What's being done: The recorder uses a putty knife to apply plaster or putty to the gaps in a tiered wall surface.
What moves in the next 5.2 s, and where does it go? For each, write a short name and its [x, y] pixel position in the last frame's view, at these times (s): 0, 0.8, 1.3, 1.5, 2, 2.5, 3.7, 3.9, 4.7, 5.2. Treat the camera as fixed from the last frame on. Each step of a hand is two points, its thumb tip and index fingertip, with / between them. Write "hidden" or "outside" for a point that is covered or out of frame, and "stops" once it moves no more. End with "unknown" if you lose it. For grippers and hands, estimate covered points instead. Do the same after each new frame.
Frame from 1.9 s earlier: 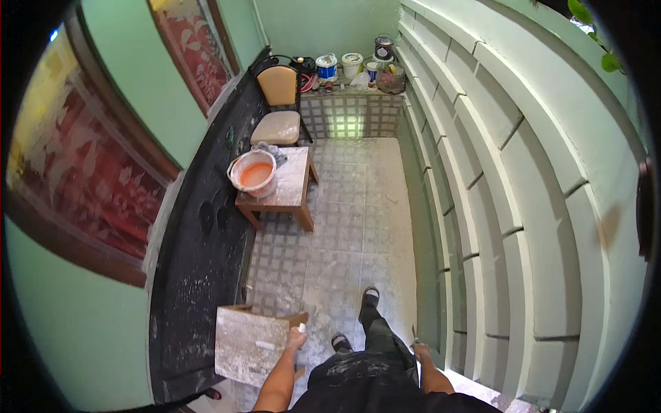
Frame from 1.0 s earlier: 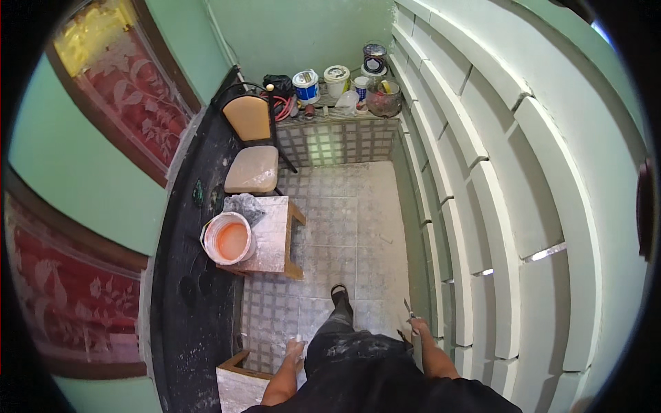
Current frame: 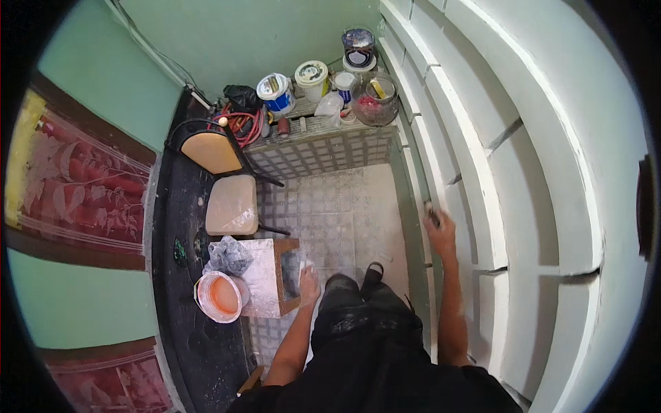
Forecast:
putty knife with black handle: [431, 213] [448, 90] [440, 92] [445, 96] [442, 96] [443, 97] [444, 99] stops
folded white sandpaper: [307, 265] [388, 140] [400, 107] [406, 107] [403, 102] [405, 109] [395, 87] [401, 96] [397, 85] [395, 79]
left hand: [313, 274]/[306, 267] [391, 154]/[394, 143] [412, 118]/[410, 111] [420, 124]/[416, 114] [407, 115]/[411, 108] [409, 125]/[411, 120] [400, 99]/[404, 90] [403, 106]/[410, 97] [398, 99]/[402, 88] [393, 91]/[401, 82]
right hand: [425, 221]/[429, 215] [449, 97]/[452, 87] [444, 103]/[447, 93] [449, 106]/[452, 95] [445, 107]/[448, 96] [445, 107]/[448, 96] [445, 110]/[449, 98] stops

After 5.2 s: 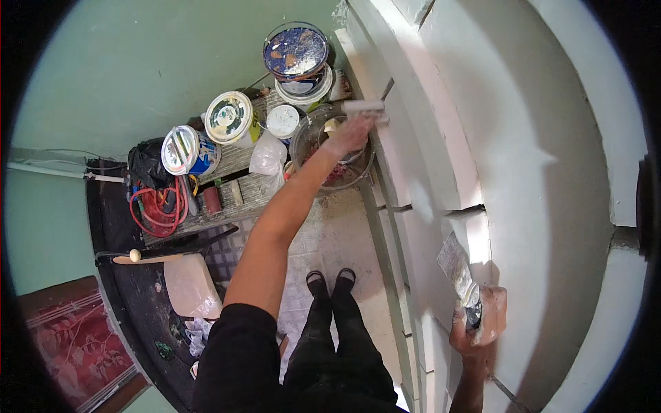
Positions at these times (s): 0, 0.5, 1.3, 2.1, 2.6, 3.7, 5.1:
putty knife with black handle: [466, 285] [467, 280] [466, 274] [463, 281] [464, 279] [474, 276] [464, 263]
folded white sandpaper: [365, 108] [380, 150] [373, 130] [376, 116] [377, 118] hidden [325, 260]
left hand: [362, 131]/[376, 114] [375, 169]/[397, 159] [379, 145]/[374, 125] [383, 128]/[376, 116] [382, 121]/[375, 121] [404, 178]/[400, 168] [327, 254]/[330, 254]
right hand: [460, 306]/[474, 287] [464, 305]/[477, 288] [462, 303]/[476, 282] [461, 303]/[473, 288] [462, 305]/[474, 288] [465, 298]/[477, 283] [458, 281]/[473, 269]

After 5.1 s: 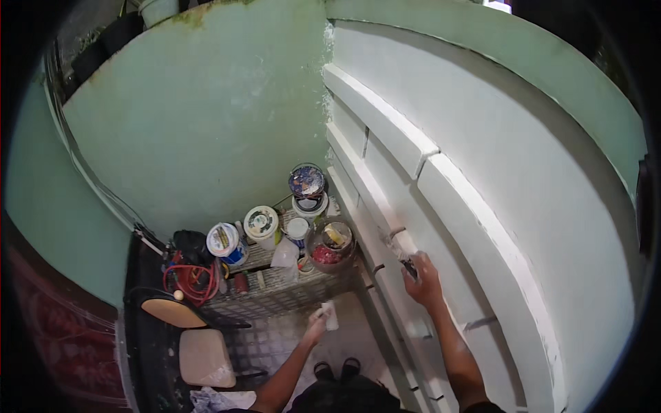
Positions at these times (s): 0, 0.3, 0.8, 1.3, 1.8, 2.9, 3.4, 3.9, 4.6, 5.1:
putty knife with black handle: [404, 257] [400, 254] [413, 255] [411, 260] [412, 272] [416, 283] [417, 287] [413, 288] [419, 280] [363, 184]
folded white sandpaper: [329, 315] [282, 332] [356, 301] [373, 208] hidden hidden hidden hidden [321, 160] [322, 226]
left hand: [330, 309]/[333, 311] [280, 325]/[285, 325] [354, 298]/[351, 295] [374, 213]/[364, 205] [365, 210]/[360, 199] [350, 176]/[351, 162] [339, 161]/[343, 147] [329, 142]/[337, 133] [322, 166]/[313, 159] [324, 232]/[320, 224]
right hand: [406, 270]/[410, 259] [404, 269]/[407, 260] [412, 268]/[416, 258] [411, 273]/[413, 263] [412, 280]/[416, 269] [415, 291]/[422, 280] [416, 295]/[422, 285] [415, 297]/[422, 286] [418, 289]/[423, 273] [366, 197]/[375, 187]

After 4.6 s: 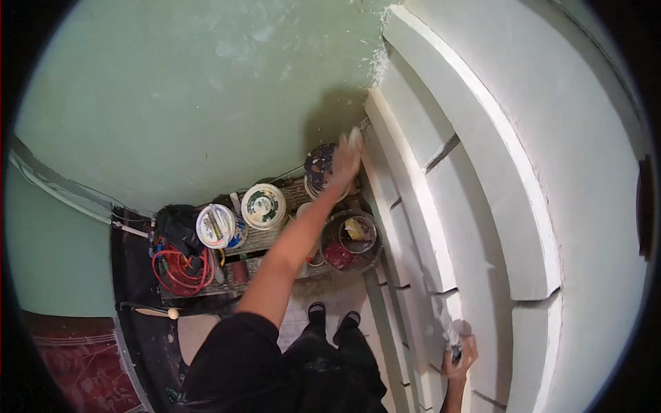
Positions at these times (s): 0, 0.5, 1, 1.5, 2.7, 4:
putty knife with black handle: [452, 339] [424, 217] [410, 138] [403, 132] [394, 116] [392, 121]
folded white sandpaper: [355, 137] [348, 231] [402, 139] [399, 134] [393, 114] [392, 123]
left hand: [356, 146]/[344, 132] [351, 241]/[347, 228] [405, 152]/[395, 122] [401, 147]/[403, 130] [394, 127]/[398, 111] [395, 132]/[395, 112]
right hand: [448, 348]/[458, 333] [427, 242]/[439, 226] [410, 159]/[419, 143] [404, 157]/[414, 137] [390, 136]/[400, 121] [387, 146]/[400, 127]

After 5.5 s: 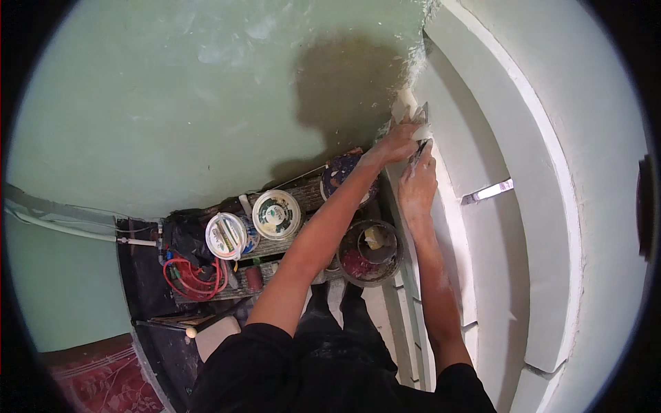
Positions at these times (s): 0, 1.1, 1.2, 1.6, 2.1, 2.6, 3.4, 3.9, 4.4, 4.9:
putty knife with black handle: [422, 134] [415, 119] [411, 122] [426, 134] [424, 124] [427, 155] [428, 141] [423, 127] [422, 132] [429, 152]
folded white sandpaper: [421, 132] [415, 107] [410, 111] [427, 129] [425, 113] [427, 152] [428, 138] [424, 127] [422, 133] [428, 149]
left hand: [414, 144]/[426, 124] [416, 121]/[420, 111] [405, 119]/[409, 105] [420, 142]/[428, 119] [421, 125]/[425, 103] [421, 164]/[432, 139] [423, 149]/[430, 139] [417, 139]/[426, 132] [417, 144]/[423, 134] [421, 162]/[431, 149]
right hand: [411, 166]/[431, 143] [412, 139]/[428, 121] [404, 140]/[420, 119] [417, 156]/[436, 137] [420, 140]/[434, 124] [415, 183]/[438, 161] [420, 166]/[440, 144] [412, 157]/[433, 135] [414, 161]/[434, 138] [416, 180]/[438, 156]

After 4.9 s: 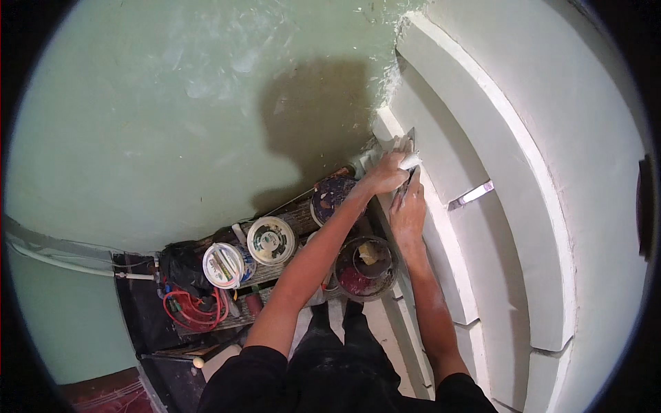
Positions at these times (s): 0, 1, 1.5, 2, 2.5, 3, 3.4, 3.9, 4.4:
putty knife with black handle: [410, 165] [411, 164] [402, 150] [401, 144] [388, 132] [397, 129] [404, 133] [399, 123] [399, 122]
folded white sandpaper: [409, 162] [411, 169] [402, 153] [402, 147] [387, 126] [396, 126] [402, 131] [396, 118] [396, 114]
left hand: [404, 175]/[411, 162] [406, 179]/[408, 150] [396, 166]/[401, 141] [397, 160]/[402, 135] [382, 138]/[387, 123] [395, 139]/[396, 119] [399, 143]/[401, 134] [396, 129]/[393, 104] [395, 129]/[400, 114]
right hand: [400, 193]/[419, 168] [411, 194]/[423, 171] [399, 180]/[413, 157] [401, 175]/[415, 153] [386, 153]/[396, 136] [393, 151]/[405, 132] [402, 156]/[412, 135] [400, 144]/[409, 126] [395, 143]/[409, 123]

